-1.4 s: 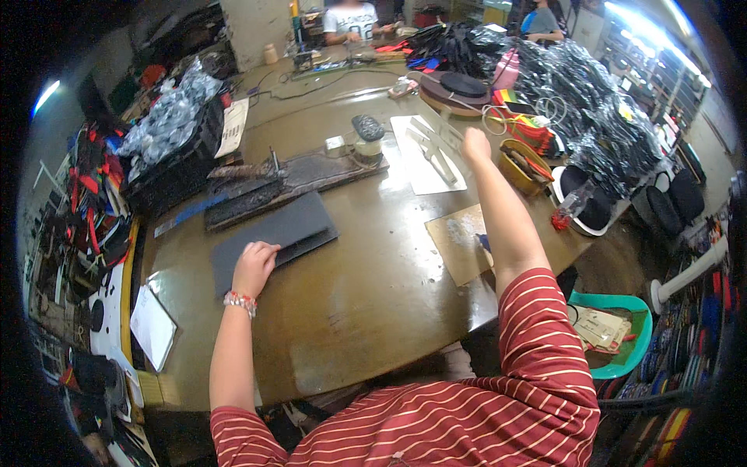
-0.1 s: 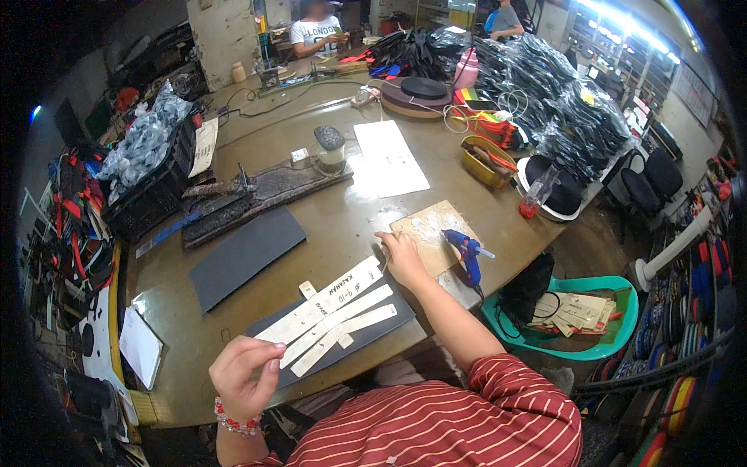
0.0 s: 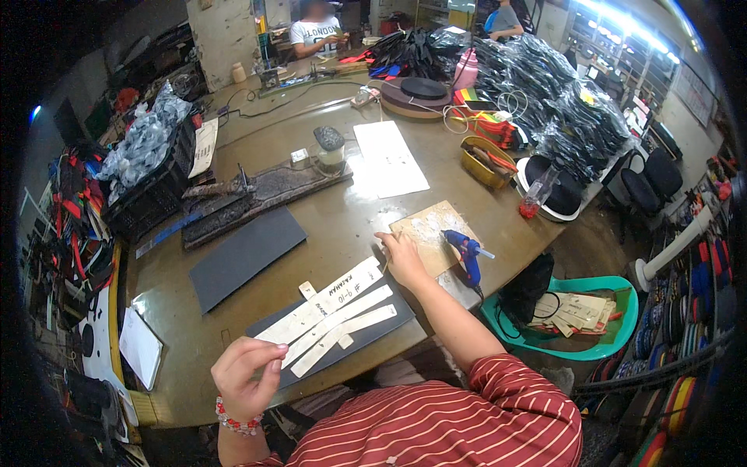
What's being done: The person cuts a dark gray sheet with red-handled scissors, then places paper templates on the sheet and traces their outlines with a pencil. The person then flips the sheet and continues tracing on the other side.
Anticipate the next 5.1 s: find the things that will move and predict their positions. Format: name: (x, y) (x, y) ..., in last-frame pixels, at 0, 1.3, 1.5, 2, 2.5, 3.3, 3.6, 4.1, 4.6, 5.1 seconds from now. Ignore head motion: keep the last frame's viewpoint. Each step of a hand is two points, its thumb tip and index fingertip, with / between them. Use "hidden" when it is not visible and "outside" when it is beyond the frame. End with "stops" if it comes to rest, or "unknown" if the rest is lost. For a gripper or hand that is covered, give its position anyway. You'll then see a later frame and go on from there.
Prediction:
left hand: (277, 356)/(279, 348) (253, 293)/(257, 290) (254, 293)/(258, 290) (256, 293)/(261, 290) (253, 292)/(257, 289) (255, 293)/(258, 291) (247, 292)/(250, 289) (252, 293)/(254, 290) (250, 294)/(253, 290) (248, 298)/(250, 294)
right hand: (384, 250)/(378, 238) (392, 252)/(377, 239) (388, 252)/(378, 241) (390, 252)/(381, 245) (287, 88)/(257, 46) (402, 326)/(368, 292) (582, 217)/(579, 205) (518, 254)/(507, 247) (556, 304)/(539, 305) (574, 271)/(572, 263)

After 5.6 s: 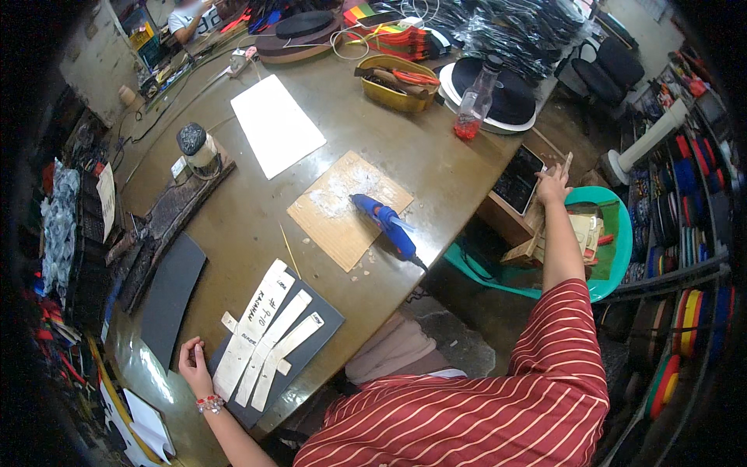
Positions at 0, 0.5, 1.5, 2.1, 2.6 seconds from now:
left hand: (195, 346)/(197, 340) (200, 340)/(201, 336) outside unknown
right hand: (542, 184)/(538, 173) (539, 193)/(544, 207) outside unknown

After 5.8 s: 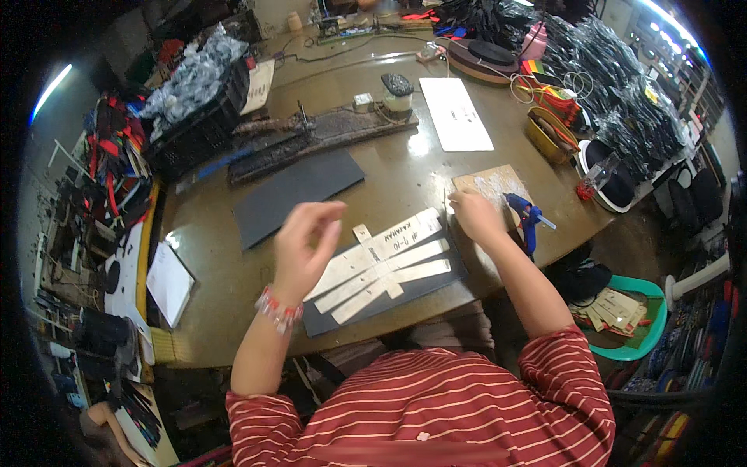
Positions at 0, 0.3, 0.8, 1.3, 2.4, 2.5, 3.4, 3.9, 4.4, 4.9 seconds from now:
thin yellow pencil: (445, 209) (447, 208) (458, 172) (448, 202) (410, 207) (404, 212) (438, 213) (482, 182) (476, 195) (457, 199)
left hand: (333, 230)/(335, 209) (373, 272)/(365, 241) (417, 238)/(409, 217) (422, 248)/(419, 227) (320, 291)/(319, 264) (309, 292)/(307, 267) (377, 260)/(387, 250) (406, 251)/(434, 229) (408, 253)/(432, 232) (411, 254)/(428, 234)
right hand: (456, 204)/(455, 202) (455, 211)/(452, 208) (461, 187)/(458, 178) (453, 228)/(448, 221) (446, 234)/(443, 226) (447, 234)/(443, 225) (443, 240)/(441, 230) (471, 204)/(461, 205) (454, 220)/(453, 216) (442, 229)/(443, 225)

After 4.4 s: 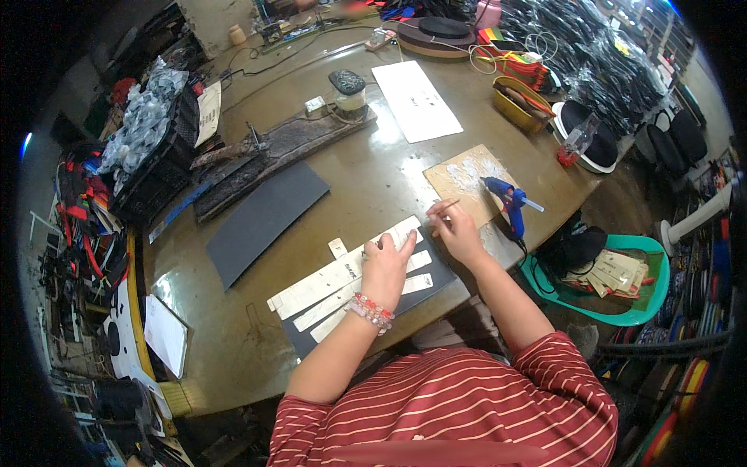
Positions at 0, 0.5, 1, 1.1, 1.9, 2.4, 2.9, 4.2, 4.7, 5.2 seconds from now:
thin yellow pencil: (446, 207) (426, 214) (430, 210) (426, 215) (442, 195) (405, 233) (383, 250) (410, 244) (375, 260) (443, 239)
left hand: (391, 259)/(412, 232) (394, 259)/(408, 235) (393, 261)/(408, 236) (393, 260)/(408, 235) (389, 260)/(401, 235) (373, 281)/(361, 266) (377, 282)/(367, 261) stops
right hand: (432, 216)/(430, 211) (422, 227)/(422, 222) (422, 226)/(422, 222) (423, 227)/(421, 223) (426, 220)/(427, 216) (406, 241)/(402, 235) (380, 265)/(381, 259) (414, 249)/(409, 244) (381, 273)/(377, 267) (438, 246)/(437, 243)

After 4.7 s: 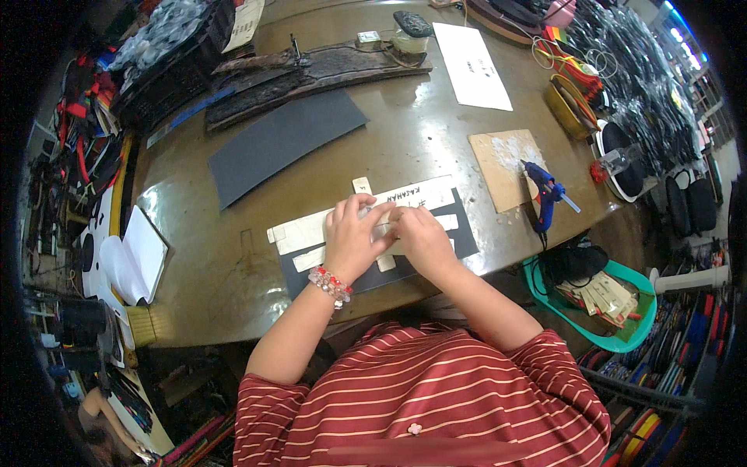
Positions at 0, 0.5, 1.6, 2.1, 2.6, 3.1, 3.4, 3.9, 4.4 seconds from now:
thin yellow pencil: (397, 211) (471, 208) (409, 225) (462, 224) (426, 229) (440, 234) (472, 234) (462, 243) (433, 244)
left hand: (391, 234)/(389, 208) (391, 232)/(388, 208) (396, 247)/(392, 206) (403, 248)/(391, 208) (399, 247)/(392, 208) (399, 246)/(390, 208) (399, 246)/(388, 206) (401, 245)/(388, 205) (398, 239)/(390, 205)
right hand: (399, 226)/(397, 219) (464, 215)/(465, 211) (402, 239)/(402, 232) (449, 234)/(452, 228) (419, 240)/(421, 232) (432, 242)/(435, 235) (460, 243)/(463, 236) (458, 250)/(458, 246) (420, 255)/(420, 248)

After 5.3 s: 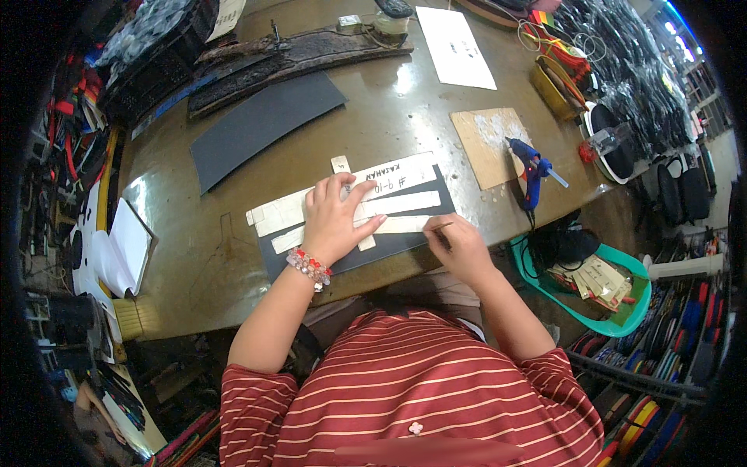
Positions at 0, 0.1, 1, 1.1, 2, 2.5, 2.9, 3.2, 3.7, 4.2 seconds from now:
thin yellow pencil: (439, 226) (451, 225) (389, 219) (389, 218) (383, 232) (381, 219) (381, 214) (317, 255) (329, 253) (386, 206)
left hand: (379, 219)/(370, 185) (379, 218)/(370, 186) (371, 205)/(376, 184) (368, 202)/(375, 183) (367, 201)/(374, 184) (328, 191)/(329, 177) (298, 259)/(262, 208) (301, 257)/(265, 210) (302, 258)/(270, 213) (299, 257)/(287, 227)
right hand: (430, 236)/(431, 230) (442, 235)/(443, 230) (385, 238)/(382, 232) (379, 238)/(377, 232) (378, 248)/(376, 242) (386, 232)/(377, 223) (366, 231)/(363, 223) (313, 266)/(307, 261) (326, 263)/(321, 257) (377, 230)/(374, 221)

